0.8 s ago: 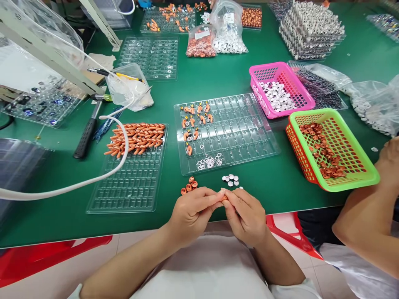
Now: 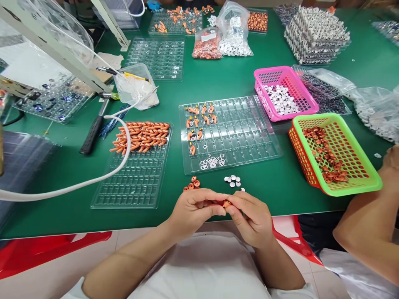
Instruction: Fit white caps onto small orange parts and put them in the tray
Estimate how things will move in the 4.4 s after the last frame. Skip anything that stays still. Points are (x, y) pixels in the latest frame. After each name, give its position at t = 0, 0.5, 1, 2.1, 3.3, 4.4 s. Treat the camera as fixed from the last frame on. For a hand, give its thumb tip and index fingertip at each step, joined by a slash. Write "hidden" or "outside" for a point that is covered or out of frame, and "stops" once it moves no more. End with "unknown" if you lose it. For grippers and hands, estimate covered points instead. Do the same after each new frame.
left hand: (227, 210)/(230, 199) (225, 211)/(230, 197) (225, 209)/(230, 197) (224, 208)/(228, 191) (223, 207)/(229, 195) (221, 202)/(228, 200)
right hand: (231, 209)/(222, 204) (232, 211)/(221, 201) (231, 212)/(222, 200) (229, 206)/(222, 195) (229, 209)/(220, 196) (231, 206)/(223, 191)

